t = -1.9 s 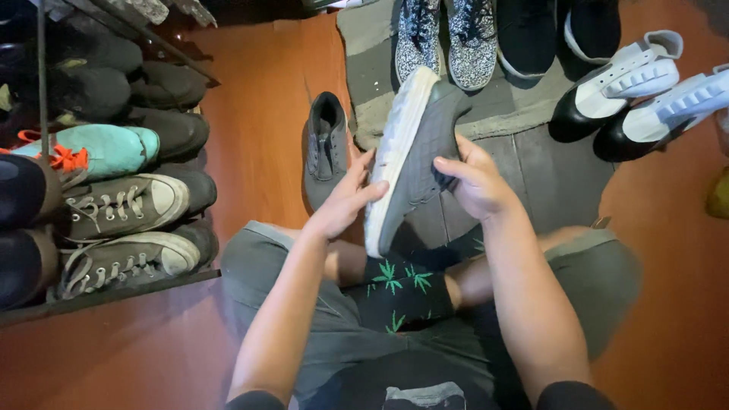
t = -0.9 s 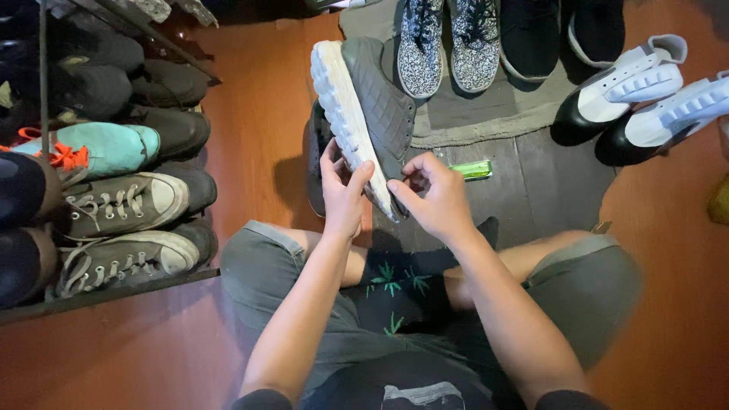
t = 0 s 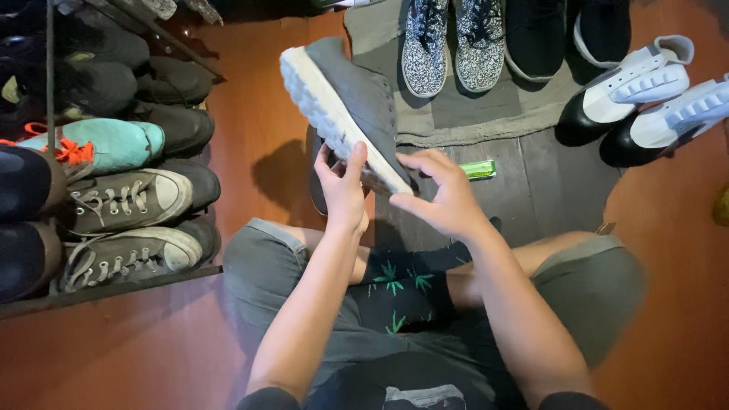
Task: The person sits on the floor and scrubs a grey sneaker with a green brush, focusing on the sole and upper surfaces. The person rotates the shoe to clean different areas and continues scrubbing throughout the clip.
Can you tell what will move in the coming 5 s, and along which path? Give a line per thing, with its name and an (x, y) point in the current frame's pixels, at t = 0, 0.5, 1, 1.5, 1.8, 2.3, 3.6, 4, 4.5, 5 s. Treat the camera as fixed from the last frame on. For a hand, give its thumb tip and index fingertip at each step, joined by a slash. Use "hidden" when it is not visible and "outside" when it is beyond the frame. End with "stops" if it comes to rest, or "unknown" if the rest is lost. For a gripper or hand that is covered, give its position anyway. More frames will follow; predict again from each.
grey sneaker with white sole: (347, 114) (364, 144) (353, 143) (343, 136) (345, 136) (345, 135) (359, 141) (354, 131) (354, 130) (370, 126)
left hand: (361, 143)/(323, 145) (362, 143)/(340, 151) (353, 152)/(328, 154) (354, 152)/(340, 149) (354, 155)/(344, 144) (357, 164)/(342, 143) (355, 165)/(360, 146) (362, 164)/(348, 147) (367, 159)/(339, 141) (382, 165)/(344, 133)
right hand: (391, 201)/(398, 159) (424, 177)/(422, 153) (418, 182)/(412, 163) (414, 182)/(405, 159) (424, 176)/(422, 153) (419, 182)/(414, 175) (422, 202)/(421, 193) (426, 208)/(426, 188) (423, 208)/(427, 186) (415, 219)/(421, 196)

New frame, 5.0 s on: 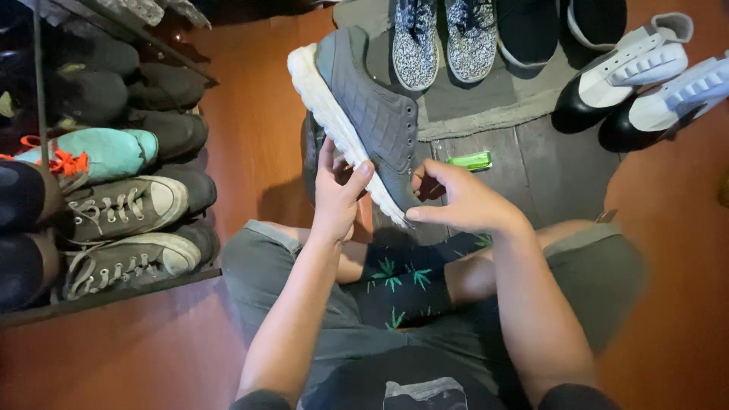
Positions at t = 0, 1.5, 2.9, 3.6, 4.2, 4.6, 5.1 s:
grey sneaker with white sole: (359, 123) (336, 135) (321, 150) (288, 152) (295, 153) (312, 149) (335, 154)
green scrub brush: (469, 162) (469, 162) (329, 189) (376, 184) (378, 179) (350, 186) (343, 183)
left hand: (373, 162)/(334, 131) (364, 157)/(332, 152) (348, 174)/(314, 170) (297, 155)/(274, 169) (300, 159)/(281, 169) (331, 168)/(304, 166) (356, 178)/(323, 165)
right hand: (408, 215)/(413, 191) (426, 181)/(426, 158) (382, 194)/(391, 172) (404, 195)/(418, 185) (408, 192)/(424, 179) (387, 200)/(399, 185) (385, 199)/(394, 178)

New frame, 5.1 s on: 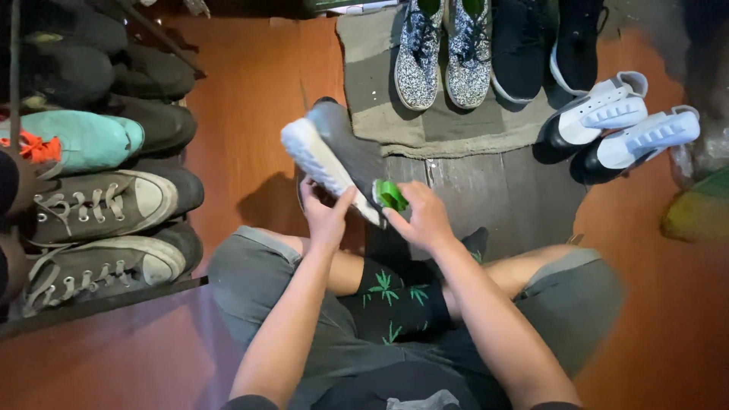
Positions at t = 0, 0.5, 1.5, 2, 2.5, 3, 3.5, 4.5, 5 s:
grey sneaker with white sole: (336, 162) (339, 164) (329, 179) (326, 180) (320, 179) (317, 179) (318, 171) (371, 149) (357, 144)
green scrub brush: (391, 196) (388, 194) (390, 186) (380, 197) (399, 189) (404, 186) (410, 185) (425, 177) (414, 181)
left hand: (356, 189)/(321, 172) (349, 186)/(326, 170) (317, 185)/(328, 180) (312, 188)/(321, 185) (300, 187)/(311, 185) (295, 186)/(308, 180) (297, 176)/(311, 169) (360, 146)/(375, 144) (343, 146)/(355, 147)
right hand: (385, 211)/(395, 191) (383, 208)/(390, 189) (396, 200)/(399, 182) (387, 207)/(386, 192) (405, 197)/(410, 185) (409, 195)/(414, 186) (413, 195)/(419, 184) (438, 179)/(436, 163) (427, 189)/(426, 174)

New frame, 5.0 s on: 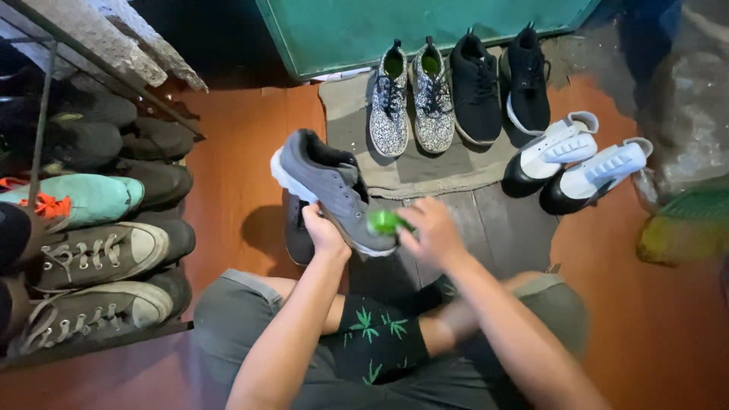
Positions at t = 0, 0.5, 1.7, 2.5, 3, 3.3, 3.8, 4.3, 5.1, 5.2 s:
grey sneaker with white sole: (333, 191) (344, 208) (382, 236) (392, 231) (390, 228) (397, 222) (401, 223) (409, 224) (407, 223) (395, 231)
green scrub brush: (386, 222) (391, 225) (417, 196) (430, 186) (437, 182) (432, 187) (437, 185) (431, 186) (440, 189) (401, 218)
left hand: (320, 194)/(331, 195) (321, 213)/(332, 210) (371, 215)/(370, 197) (382, 257)/(380, 204) (388, 254)/(369, 206) (395, 250)/(374, 206) (401, 251)/(376, 207) (410, 253)/(387, 210) (405, 255)/(379, 211) (402, 255)/(379, 210)
right hand: (398, 229)/(397, 216) (400, 231)/(401, 219) (417, 210)/(420, 198) (432, 194)/(439, 186) (438, 192)/(446, 181) (432, 196)/(440, 187) (441, 193)/(448, 184) (438, 193)/(441, 183) (443, 196)/(447, 188) (414, 219)/(412, 211)

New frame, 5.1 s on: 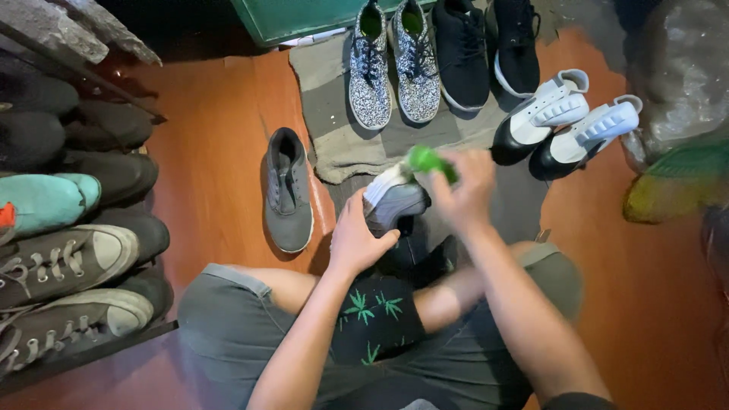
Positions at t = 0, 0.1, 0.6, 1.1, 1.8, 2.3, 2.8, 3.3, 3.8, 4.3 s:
grey sneaker with white sole: (396, 202) (385, 211) (384, 210) (386, 203) (384, 213) (385, 212) (383, 211) (386, 217) (388, 211) (396, 213)
green scrub brush: (429, 163) (391, 198) (396, 197) (410, 184) (382, 198) (396, 189) (391, 193) (388, 199) (399, 183) (421, 167)
right hand: (434, 171)/(438, 162) (404, 198)/(401, 189) (418, 195)/(405, 186) (433, 185)/(423, 179) (406, 194)/(390, 186) (409, 189)/(401, 175) (408, 189)/(398, 176) (403, 195)/(400, 184) (413, 186)/(409, 172) (435, 169)/(429, 158)

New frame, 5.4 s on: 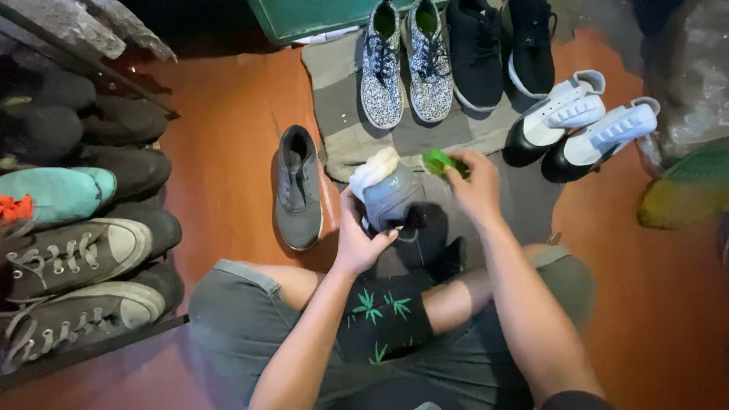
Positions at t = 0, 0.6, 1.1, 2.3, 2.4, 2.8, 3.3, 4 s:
grey sneaker with white sole: (387, 194) (369, 201) (382, 209) (341, 212) stops
green scrub brush: (441, 163) (397, 190) (407, 186) (392, 189) (379, 199) (405, 182) (401, 183) (399, 192)
left hand: (394, 231)/(365, 185) (378, 227)/(332, 177) (395, 237)/(361, 179) (312, 206)/(294, 190) (317, 209)/(293, 192) (313, 208)/(287, 195) stops
right hand: (446, 168)/(447, 155) (406, 192)/(401, 182) (412, 190)/(415, 178) (390, 201)/(402, 189) (378, 212)/(390, 196) (401, 194)/(414, 182) (397, 198)/(408, 187) (392, 208)/(405, 199)

